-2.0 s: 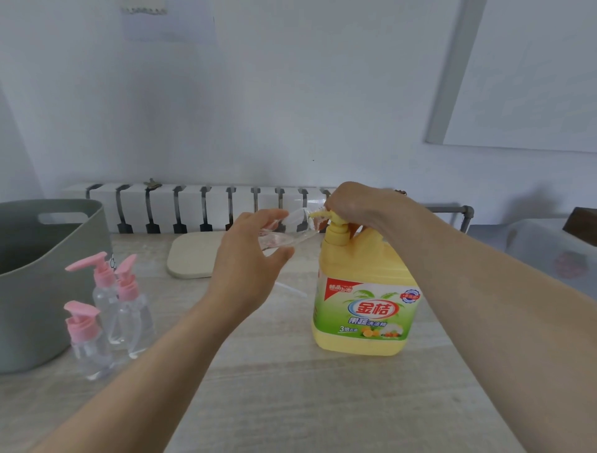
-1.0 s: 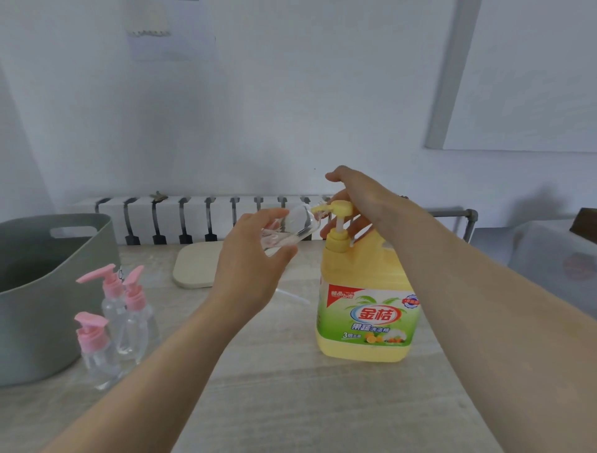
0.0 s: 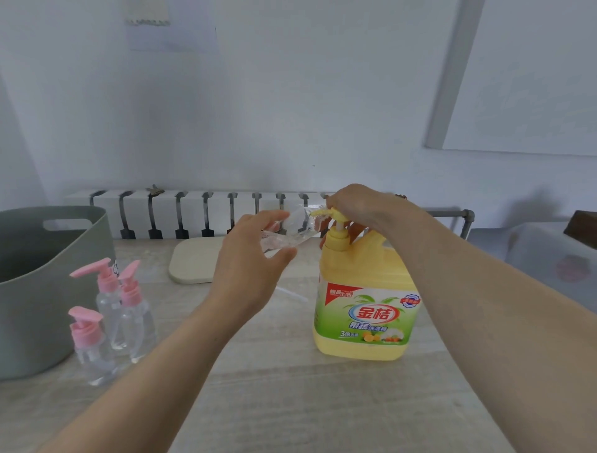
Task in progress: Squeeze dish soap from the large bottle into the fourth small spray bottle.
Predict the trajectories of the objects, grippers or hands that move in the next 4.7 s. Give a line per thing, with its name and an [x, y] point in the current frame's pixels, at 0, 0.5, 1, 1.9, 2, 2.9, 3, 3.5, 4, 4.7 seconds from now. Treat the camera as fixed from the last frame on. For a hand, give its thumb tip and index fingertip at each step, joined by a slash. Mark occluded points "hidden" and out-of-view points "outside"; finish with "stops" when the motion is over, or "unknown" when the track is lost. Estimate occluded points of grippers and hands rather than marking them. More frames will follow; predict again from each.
right hand: [343, 219]/[332, 222] [342, 217]/[336, 217] [328, 190]/[323, 212] [344, 223]/[332, 230] [341, 219]/[333, 226] [333, 208]/[339, 216] [329, 199]/[328, 217] [325, 175]/[324, 203] [335, 195]/[326, 214] [346, 221]/[344, 236]

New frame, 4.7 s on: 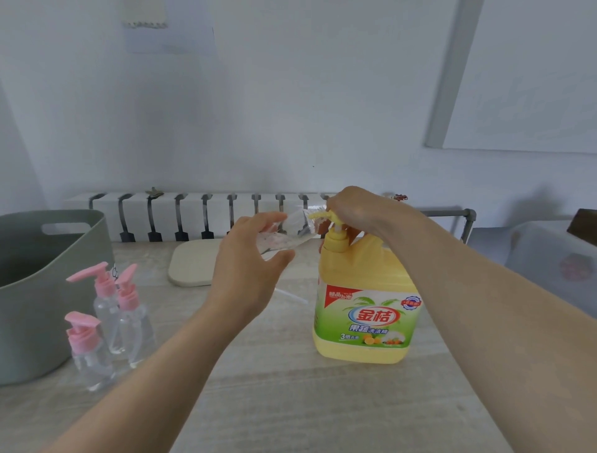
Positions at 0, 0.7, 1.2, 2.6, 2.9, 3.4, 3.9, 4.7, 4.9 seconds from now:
left hand: [292, 246]/[286, 207] [293, 239]/[287, 203] [290, 243]/[274, 208] [292, 244]/[280, 216] [290, 246]/[280, 218] [294, 242]/[280, 215] [293, 241]/[279, 213] [292, 247]/[281, 218] [292, 248]/[281, 218]
right hand: [345, 222]/[342, 238] [329, 195]/[324, 219] [342, 220]/[331, 227] [344, 225]/[336, 237] [339, 217]/[332, 228] [315, 182]/[314, 207] [323, 195]/[316, 222] [342, 223]/[329, 225] [336, 217]/[330, 226]

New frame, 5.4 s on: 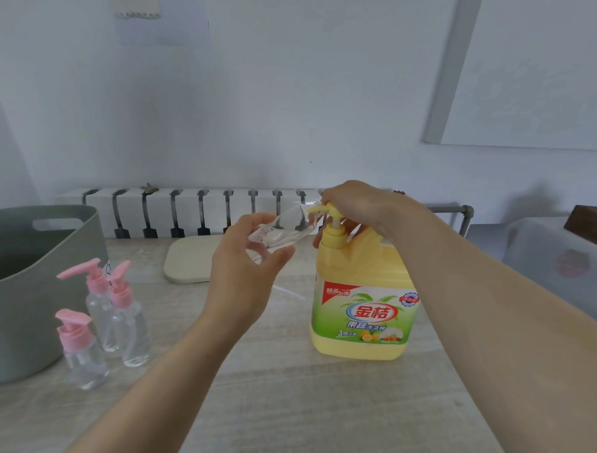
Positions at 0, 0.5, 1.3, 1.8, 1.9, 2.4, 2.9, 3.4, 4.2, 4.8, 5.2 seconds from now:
right hand: [330, 208]/[324, 220] [325, 182]/[316, 207] [338, 222]/[323, 220] [328, 205]/[320, 220] [325, 195]/[317, 216] [324, 189]/[319, 215] [341, 213]/[331, 218] [322, 191]/[317, 217] [328, 200]/[324, 225] [335, 216]/[328, 225] [323, 188]/[313, 216]

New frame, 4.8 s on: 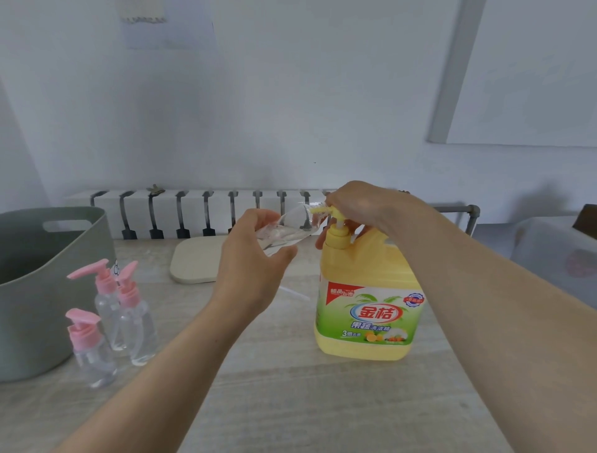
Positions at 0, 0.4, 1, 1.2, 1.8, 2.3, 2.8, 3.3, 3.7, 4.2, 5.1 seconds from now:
right hand: [339, 217]/[332, 226] [327, 188]/[317, 217] [330, 196]/[324, 222] [334, 205]/[329, 232] [330, 204]/[326, 228] [327, 182]/[317, 211] [339, 207]/[334, 221] [337, 208]/[338, 221] [325, 180]/[319, 212] [335, 196]/[330, 216] [326, 186]/[317, 219]

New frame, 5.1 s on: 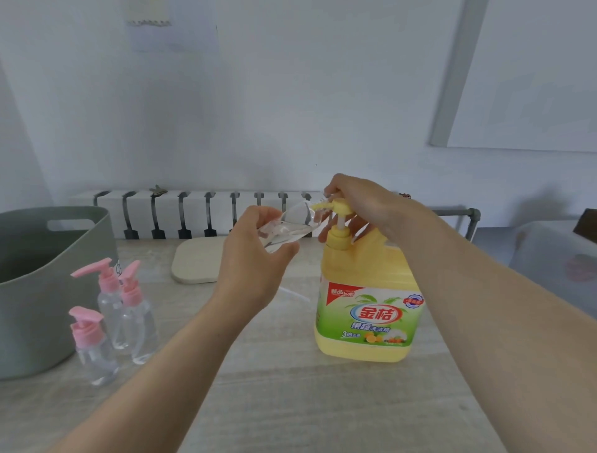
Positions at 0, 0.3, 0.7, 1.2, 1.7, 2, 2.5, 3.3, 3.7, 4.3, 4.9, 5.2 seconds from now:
left hand: [294, 239]/[280, 210] [296, 237]/[282, 209] [293, 239]/[281, 210] [293, 242]/[281, 213] [298, 237]/[284, 210] [297, 235]/[282, 206] [296, 239]/[282, 211] [300, 235]/[286, 207] [294, 232]/[289, 205] [282, 228]/[272, 230] [279, 231]/[270, 234] [276, 227]/[275, 230]
right hand: [327, 188]/[318, 220] [333, 187]/[321, 216] [339, 210]/[339, 221] [342, 218]/[335, 226] [332, 193]/[318, 223] [332, 195]/[320, 225] [343, 223]/[335, 234] [328, 183]/[326, 212] [330, 199]/[322, 231] [332, 202]/[331, 230] [343, 226]/[338, 223] [327, 199]/[319, 224]

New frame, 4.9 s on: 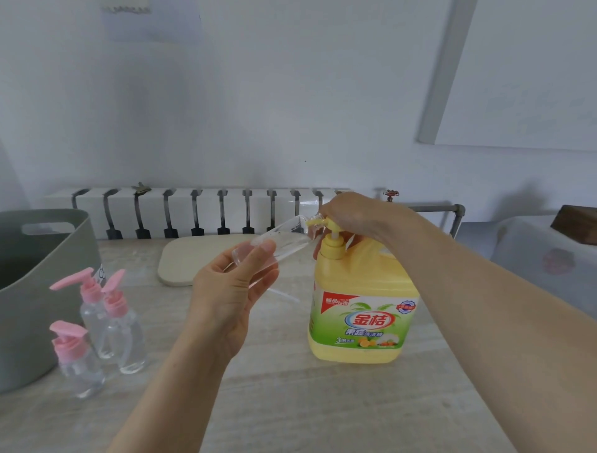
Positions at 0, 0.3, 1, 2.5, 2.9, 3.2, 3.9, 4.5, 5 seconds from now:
small clear plastic bottle without cap: [275, 244] [276, 240] [274, 237] [271, 232] [272, 234] [272, 229] [273, 233] stops
left hand: [269, 243]/[260, 242] [265, 238]/[265, 238] [262, 235]/[255, 230] [258, 230]/[253, 223] [259, 237]/[253, 227] [263, 233]/[257, 224] [262, 236]/[255, 228] [264, 237]/[259, 230] [268, 238]/[263, 230]
right hand: [333, 232]/[328, 230] [317, 206]/[309, 231] [331, 212]/[328, 224] [329, 227]/[318, 232] [330, 220]/[324, 222] [316, 200]/[304, 226] [331, 210]/[328, 216] [320, 202]/[319, 222] [336, 231]/[327, 228]

